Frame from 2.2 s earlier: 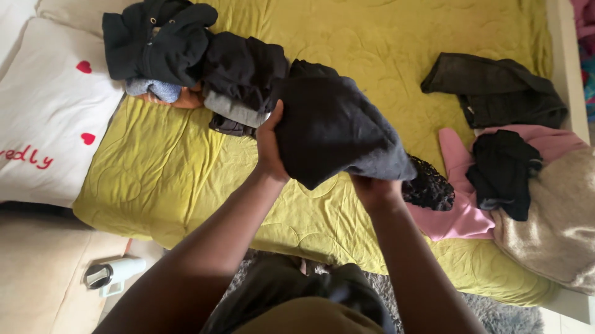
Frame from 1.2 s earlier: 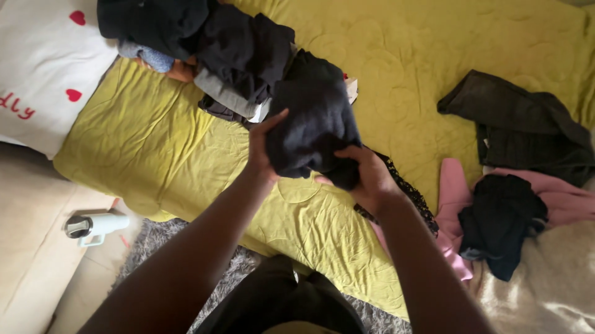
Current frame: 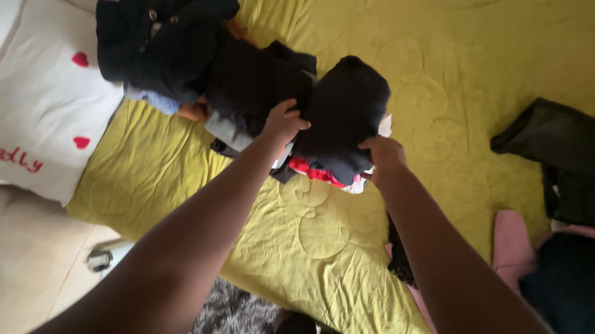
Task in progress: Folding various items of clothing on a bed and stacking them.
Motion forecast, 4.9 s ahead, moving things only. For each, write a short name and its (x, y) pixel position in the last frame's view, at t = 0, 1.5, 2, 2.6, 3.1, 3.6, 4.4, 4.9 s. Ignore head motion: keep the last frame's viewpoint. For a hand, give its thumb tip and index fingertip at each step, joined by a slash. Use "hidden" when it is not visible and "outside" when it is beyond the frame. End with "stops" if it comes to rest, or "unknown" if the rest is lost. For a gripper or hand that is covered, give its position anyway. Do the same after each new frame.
folded navy garment: (342, 121) (363, 209) stops
black lace top: (400, 255) (401, 276) outside outside outside outside outside outside
left hand: (309, 123)/(299, 102) (369, 272)/(371, 273) (371, 242)/(416, 267) (384, 315)/outside (322, 286)/(361, 320) (307, 236)/(316, 215) (273, 296)/(256, 215) (275, 221)/(275, 203)
right hand: (361, 143)/(367, 133) (413, 280)/(410, 266) outside/(406, 309) outside outside outside outside outside

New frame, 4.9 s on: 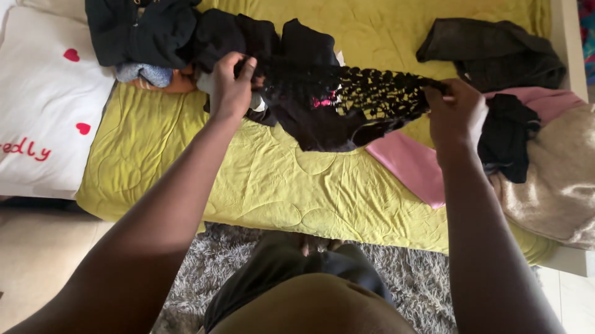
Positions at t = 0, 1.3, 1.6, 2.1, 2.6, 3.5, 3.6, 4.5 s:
black lace top: (330, 104) (341, 108) (325, 109) (330, 122) (328, 96) (335, 122) (337, 120) (381, 57)
left hand: (256, 59)/(254, 63) (266, 77)/(273, 70) (246, 61)/(256, 78) (261, 80)/(262, 75) (243, 65)/(236, 62) (259, 82)/(264, 80) (261, 82)/(266, 81) (254, 5)/(290, 28)
right hand: (427, 90)/(435, 87) (415, 96)/(447, 52) (437, 73)/(439, 73) (408, 76)/(423, 36) (449, 86)/(453, 62) (443, 101)/(448, 98) (441, 104)/(445, 100) (486, 42)/(448, 41)

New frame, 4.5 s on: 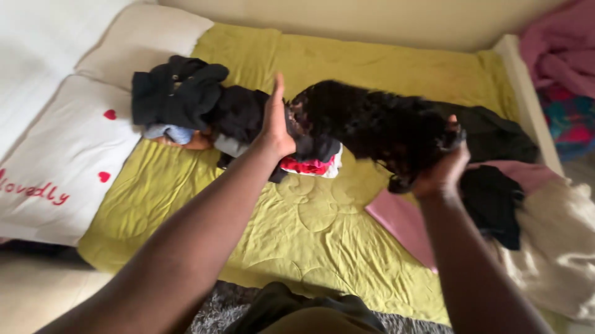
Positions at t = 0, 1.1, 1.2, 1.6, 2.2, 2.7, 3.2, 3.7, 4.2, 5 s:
black lace top: (372, 125) (344, 120) (342, 119) (351, 117) (368, 103) (360, 139) (323, 169) (354, 145) (352, 149) (349, 117)
left hand: (270, 80)/(297, 98) (277, 85)/(276, 60) (275, 82)/(269, 70) (286, 90)/(277, 71) (381, 150)/(393, 135) (320, 130)/(316, 109) (295, 132)/(322, 139) (306, 105)/(340, 104) (342, 117)/(348, 121) (312, 122)/(335, 115)
right hand: (454, 120)/(425, 117) (428, 125)/(445, 116) (430, 124)/(450, 102) (438, 110)/(449, 111) (368, 118)/(375, 113) (390, 118)/(380, 112) (385, 141)/(375, 141) (404, 104)/(349, 111) (370, 119)/(351, 122) (365, 114)/(351, 107)

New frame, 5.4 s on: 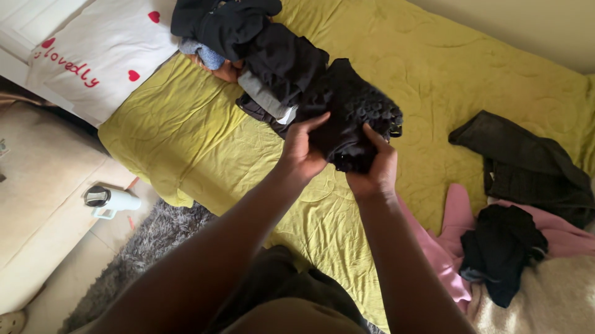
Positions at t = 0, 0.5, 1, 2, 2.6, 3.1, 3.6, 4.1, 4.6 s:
black lace top: (355, 125) (325, 133) (343, 89) (353, 103) stops
black Under Armour shirt: (502, 250) (502, 250) (502, 250) (502, 250) (502, 250) (502, 250) (495, 246) (518, 240) (513, 202)
left hand: (326, 113)/(336, 107) (306, 136)/(316, 126) (322, 95)/(328, 90) (331, 117)/(328, 118) (341, 149)/(341, 148) (406, 213)/(407, 210) (460, 238)/(462, 238) (468, 234)/(467, 236) (488, 163)/(523, 195)
right hand: (367, 127)/(358, 117) (349, 134)/(333, 128) (352, 100)/(362, 86) (371, 127)/(380, 128) (383, 183)/(387, 183) (446, 271)/(447, 267) (497, 266)/(501, 265) (514, 253)/(516, 249) (500, 227)/(491, 207)

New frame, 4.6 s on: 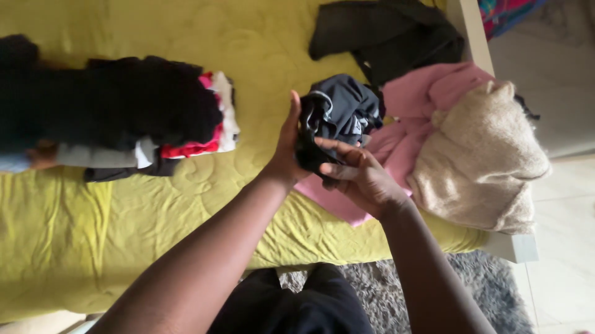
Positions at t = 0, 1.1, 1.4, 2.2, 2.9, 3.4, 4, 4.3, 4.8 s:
black Under Armour shirt: (337, 119) (176, 217) (255, 236) outside (238, 241) (227, 245) (220, 252) (215, 234) (212, 241)
left hand: (288, 94)/(340, 105) (51, 208)/(106, 216) (118, 201)/(163, 216) outside/(300, 305) (135, 250)/(125, 233) (99, 252)/(97, 233) outside outside/(4, 224) outside
right hand: (326, 167)/(316, 144) (195, 269)/(198, 249) (299, 277)/(331, 241) outside (343, 239)/(335, 230) (336, 242)/(342, 219) (379, 247)/(350, 246) (382, 201)/(388, 220) (394, 223)/(350, 201)

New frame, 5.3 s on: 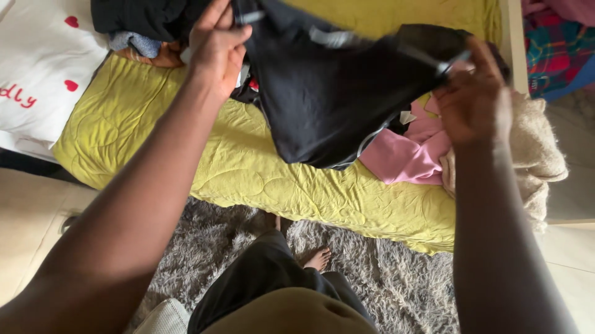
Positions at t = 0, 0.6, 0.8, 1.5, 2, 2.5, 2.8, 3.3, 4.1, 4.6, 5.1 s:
black Under Armour shirt: (330, 91) (346, 100) (347, 105) (370, 191) (357, 156) (360, 131) (374, 105) (345, 126) (368, 112) (361, 126) (443, 166)
left hand: (248, 26)/outside (255, 32)/(247, 31) (246, 21)/(238, 35) (323, 114)/(352, 143) (301, 83)/(304, 103) (289, 82)/(288, 63) (283, 32)/(276, 32) (310, 21)/(323, 27) (285, 76)/(277, 46) (373, 70)/(394, 70) (461, 86)/(475, 102)
right hand: (474, 62)/(472, 37) (469, 80)/(478, 73) (470, 83)/(457, 89) (460, 156)/(410, 159) (444, 157)/(429, 153) (454, 123)/(455, 106) (486, 96)/(486, 103) (352, 37)/(345, 41) (488, 25)/(468, 55) (387, 48)/(376, 56) (525, 52)/(521, 56)

